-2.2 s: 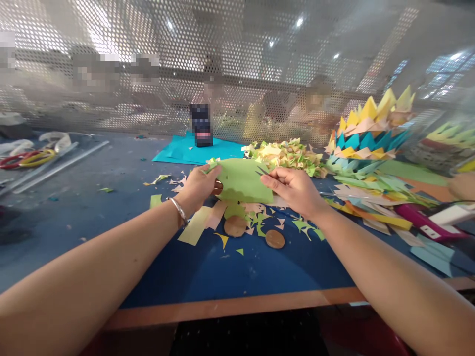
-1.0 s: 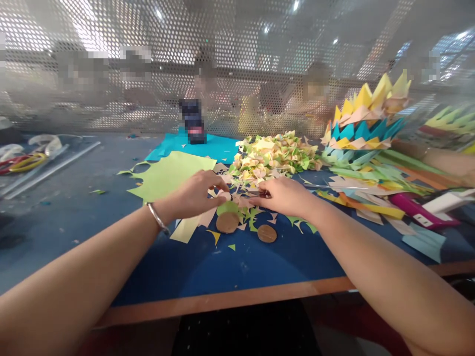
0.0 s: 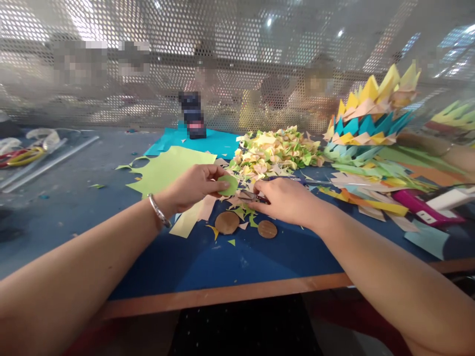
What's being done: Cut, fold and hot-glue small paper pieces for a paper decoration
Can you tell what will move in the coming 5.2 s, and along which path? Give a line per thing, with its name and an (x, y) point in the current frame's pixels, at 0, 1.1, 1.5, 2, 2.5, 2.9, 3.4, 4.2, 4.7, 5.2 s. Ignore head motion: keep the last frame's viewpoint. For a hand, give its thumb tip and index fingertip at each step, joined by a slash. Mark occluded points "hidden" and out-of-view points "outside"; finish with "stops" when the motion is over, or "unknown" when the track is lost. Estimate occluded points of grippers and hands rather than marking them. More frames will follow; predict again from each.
small green paper cutout: (228, 185) (237, 184) (240, 185) (234, 188) (235, 184) (237, 185) (238, 188) (237, 183) (240, 189) (235, 183)
left hand: (233, 185)/(231, 185) (245, 190)/(244, 193) (241, 186)/(240, 193) (238, 193)/(231, 201) (241, 189)/(235, 198) (239, 191)/(232, 201) (237, 194)/(223, 200) (231, 193)/(219, 196) (241, 190)/(241, 188) (237, 183)/(231, 182)
right hand: (251, 203)/(259, 199) (243, 191)/(251, 193) (239, 189)/(248, 186) (240, 192)/(247, 195) (239, 192)/(247, 196) (241, 193)/(246, 196) (241, 197)/(252, 198) (247, 190)/(255, 193) (246, 198)/(253, 199) (245, 191)/(245, 191)

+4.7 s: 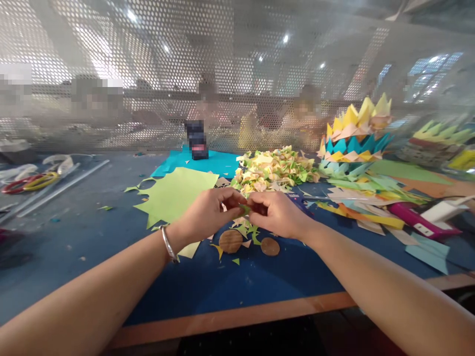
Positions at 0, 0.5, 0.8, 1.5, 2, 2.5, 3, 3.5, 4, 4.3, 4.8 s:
small green paper cutout: (243, 208) (238, 202) (237, 200) (242, 203) (244, 200) (243, 202) (242, 206) (241, 208) (243, 200) stops
left hand: (244, 208)/(244, 206) (241, 202)/(235, 201) (237, 199)/(231, 199) (245, 200)/(244, 206) (248, 206)/(247, 209) (248, 209)/(245, 215) (249, 214)/(243, 223) (246, 215)/(236, 224) (247, 205)/(243, 215) (246, 200)/(246, 209) (243, 195)/(240, 198)
right hand: (250, 216)/(256, 217) (248, 209)/(248, 210) (247, 210)/(243, 209) (249, 203)/(251, 209) (249, 204)/(253, 207) (246, 208)/(250, 209) (245, 210)/(251, 210) (242, 210)/(250, 210) (244, 204)/(252, 204) (247, 203)/(253, 204) (247, 208)/(253, 209)

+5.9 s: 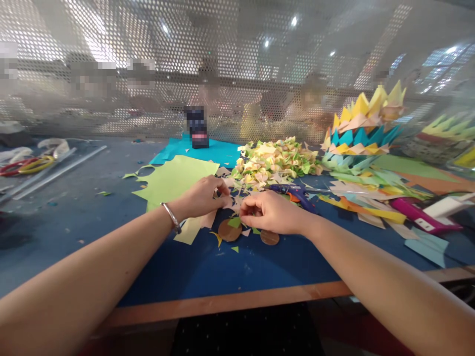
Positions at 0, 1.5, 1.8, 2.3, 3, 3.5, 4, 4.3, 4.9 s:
left hand: (228, 201)/(228, 199) (250, 193)/(245, 191) (250, 198)/(244, 189) (247, 196)/(244, 189) (244, 195)/(238, 204) (246, 195)/(241, 202) (243, 197)/(237, 204) (229, 191)/(228, 194) (246, 204)/(242, 204)
right hand: (243, 220)/(245, 224) (249, 197)/(252, 199) (249, 196)/(251, 199) (247, 196)/(249, 196) (245, 197)/(250, 199) (248, 200)/(253, 200) (250, 200)/(253, 200) (254, 195)/(260, 195) (247, 201)/(252, 202)

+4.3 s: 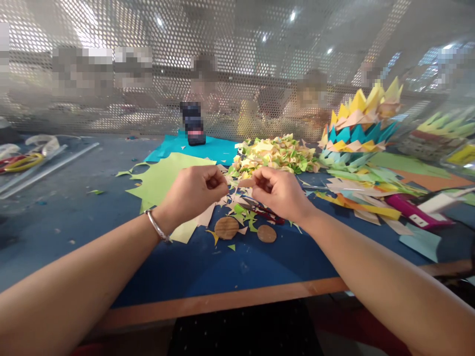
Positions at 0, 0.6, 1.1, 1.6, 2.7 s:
small peach paper cutout: (246, 183) (242, 193) (238, 189) (244, 186) (244, 189)
left hand: (226, 189)/(225, 192) (243, 202)/(239, 202) (236, 183)/(233, 185) (247, 190)/(244, 190) (250, 195)/(243, 201)
right hand: (252, 193)/(257, 192) (245, 199)/(249, 200) (245, 196)/(242, 196) (246, 190)/(248, 192) (245, 193)/(250, 196)

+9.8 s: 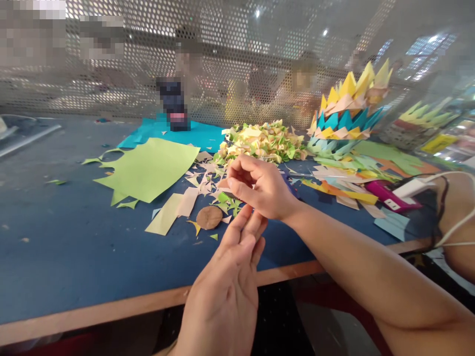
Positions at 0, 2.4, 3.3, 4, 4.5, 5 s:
small green paper cutout: (223, 198) (223, 198) (220, 173) (219, 172) (224, 168) (222, 172)
small peach paper cutout: (224, 184) hidden (231, 174) (229, 170) (228, 173) (225, 168)
left hand: (249, 236)/(250, 201) (227, 189)/(223, 200) (219, 181)/(219, 183) (223, 176)/(221, 174) (225, 173)/(217, 171) (222, 169)/(206, 165)
right hand: (224, 186)/(238, 187) (229, 182)/(241, 183) (233, 178)/(240, 179) (232, 174)/(237, 177) (229, 176)/(234, 178) (226, 172)/(231, 175)

